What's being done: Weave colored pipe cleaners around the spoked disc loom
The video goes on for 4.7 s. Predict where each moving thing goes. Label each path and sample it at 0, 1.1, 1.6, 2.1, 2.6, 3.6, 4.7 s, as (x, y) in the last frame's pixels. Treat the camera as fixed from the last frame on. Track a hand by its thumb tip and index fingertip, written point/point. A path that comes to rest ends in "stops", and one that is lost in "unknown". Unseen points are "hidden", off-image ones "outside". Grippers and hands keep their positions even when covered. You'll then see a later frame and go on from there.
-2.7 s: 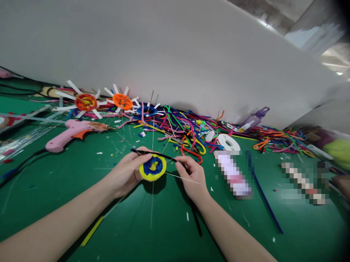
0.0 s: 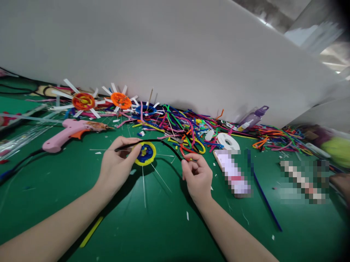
yellow and blue spoked disc loom: (145, 153) (144, 153) (149, 158) (154, 161) (158, 164) (170, 156) (163, 164)
black pipe cleaner: (167, 146) (157, 158) (161, 162) (167, 165) (168, 167) (181, 157) (175, 164)
left hand: (144, 145)/(139, 144) (141, 142)/(134, 143) (145, 148)/(141, 147) (151, 151)/(144, 151) (152, 155)/(145, 157) (159, 165)/(164, 149) (156, 158)/(148, 164)
right hand: (184, 161)/(183, 160) (164, 184)/(156, 179) (154, 195)/(156, 188) (157, 176)/(162, 178) (157, 179)/(156, 188) (173, 162)/(167, 174) (167, 169)/(166, 179)

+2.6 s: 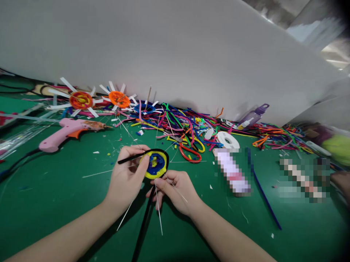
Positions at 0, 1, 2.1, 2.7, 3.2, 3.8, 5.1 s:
yellow and blue spoked disc loom: (155, 164) (168, 155) (161, 163) (159, 166) (157, 167) (156, 169) (154, 174)
black pipe cleaner: (166, 167) (180, 156) (174, 163) (173, 164) (171, 165) (170, 165) (168, 166)
left hand: (149, 155)/(142, 156) (157, 164)/(162, 148) (154, 158)/(146, 163) (160, 162)/(160, 161) (162, 167)/(160, 167) (163, 167)/(160, 168) (163, 179)/(171, 173)
right hand: (154, 179)/(154, 187) (171, 162)/(165, 173) (165, 168)/(164, 179) (164, 171)/(164, 182) (165, 171)/(164, 183) (164, 172)/(164, 184) (164, 178)/(163, 192)

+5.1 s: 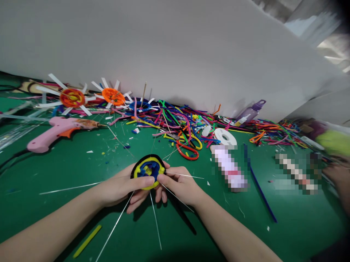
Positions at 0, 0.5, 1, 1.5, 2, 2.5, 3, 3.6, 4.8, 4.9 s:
yellow and blue spoked disc loom: (149, 172) (148, 173) (144, 166) (144, 163) (147, 163) (147, 163) (143, 160) (135, 152) (141, 155) (141, 156)
black pipe cleaner: (163, 164) (162, 165) (159, 159) (159, 157) (161, 157) (161, 157) (158, 154) (150, 148) (155, 151) (155, 151)
left hand: (157, 177)/(167, 171) (157, 180)/(166, 166) (153, 169)/(164, 164) (151, 163)/(161, 158) (157, 165)/(162, 160) (157, 165)/(156, 171) (151, 161)/(135, 177) (144, 153)/(132, 168) (149, 157)/(139, 170) (149, 157)/(139, 170)
right hand: (158, 176)/(159, 191) (156, 178)/(157, 190) (159, 171)/(159, 179) (157, 170)/(157, 179) (159, 169)/(158, 179) (160, 168)/(159, 178) (163, 164)/(157, 171) (159, 169)/(156, 164) (171, 163)/(167, 164) (170, 163)/(166, 165)

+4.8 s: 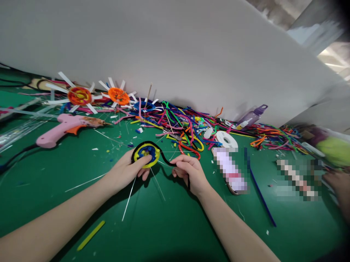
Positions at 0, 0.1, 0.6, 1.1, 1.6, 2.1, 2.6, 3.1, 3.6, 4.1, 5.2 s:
yellow and blue spoked disc loom: (147, 154) (147, 154) (142, 152) (139, 150) (135, 148) (140, 152) (148, 157) (147, 158) (146, 158) (157, 166) (175, 154)
black pipe cleaner: (160, 151) (160, 151) (156, 147) (155, 143) (151, 145) (154, 149) (162, 152) (163, 153) (161, 153) (171, 159) (185, 148)
left hand: (154, 156)/(144, 169) (154, 156)/(144, 169) (150, 152)/(144, 159) (147, 149)/(142, 157) (146, 149)/(134, 164) (150, 152)/(139, 169) (154, 156)/(153, 160) (156, 157)/(155, 167) (154, 154)/(152, 159) (165, 164)/(161, 178) (154, 159)/(166, 151)
right hand: (175, 163)/(171, 164) (175, 163)/(170, 164) (167, 166)/(164, 161) (182, 156)/(182, 160) (163, 173)/(162, 172) (153, 183)/(153, 182) (148, 188)/(154, 184) (146, 192)/(152, 192) (153, 181)/(157, 179) (161, 169)/(163, 175) (178, 153)/(177, 165)

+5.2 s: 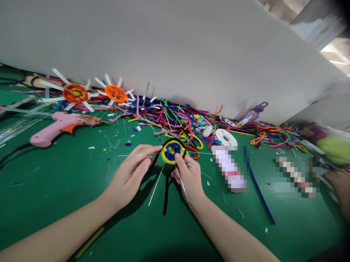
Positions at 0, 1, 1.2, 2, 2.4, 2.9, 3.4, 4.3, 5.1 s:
yellow and blue spoked disc loom: (172, 152) (161, 166) (159, 171) (149, 157) (146, 155) (141, 150) (135, 144) (135, 143) (137, 145)
black pipe cleaner: (183, 146) (173, 157) (171, 159) (162, 149) (159, 147) (154, 142) (148, 136) (149, 135) (152, 137)
left hand: (150, 158)/(163, 150) (160, 161)/(163, 164) (159, 165)/(164, 167) (150, 150)/(148, 163) (147, 148)/(146, 162) (139, 145)/(140, 156) (130, 141)/(136, 145) (130, 140)/(134, 143) (130, 142)/(135, 141)
right hand: (176, 152)/(175, 163) (166, 164)/(163, 173) (164, 167)/(162, 178) (168, 160)/(163, 167) (164, 168)/(159, 172) (160, 165)/(152, 168) (170, 164)/(169, 160) (158, 178)/(150, 167) (138, 203)/(134, 173)

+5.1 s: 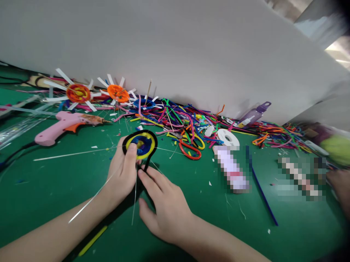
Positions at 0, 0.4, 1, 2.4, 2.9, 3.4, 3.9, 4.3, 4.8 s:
yellow and blue spoked disc loom: (140, 145) (146, 147) (161, 152) (159, 155) (159, 158) (158, 158) (157, 158) (154, 154) (152, 150)
black pipe cleaner: (154, 137) (159, 139) (174, 146) (168, 147) (167, 149) (167, 149) (166, 150) (162, 145) (159, 142)
left hand: (133, 142)/(138, 141) (140, 145)/(147, 147) (158, 157)/(164, 153) (158, 165)/(159, 138) (157, 166)/(161, 144) (156, 164)/(160, 145) (154, 163)/(160, 145) (152, 158)/(157, 143) (151, 155)/(155, 143)
right hand: (141, 202)/(137, 173) (139, 203)/(136, 176) (151, 189)/(150, 185) (165, 176)/(172, 185) (163, 178)/(170, 188) (161, 179)/(169, 189) (159, 181)/(167, 190) (165, 175)/(161, 185) (170, 165)/(164, 169)

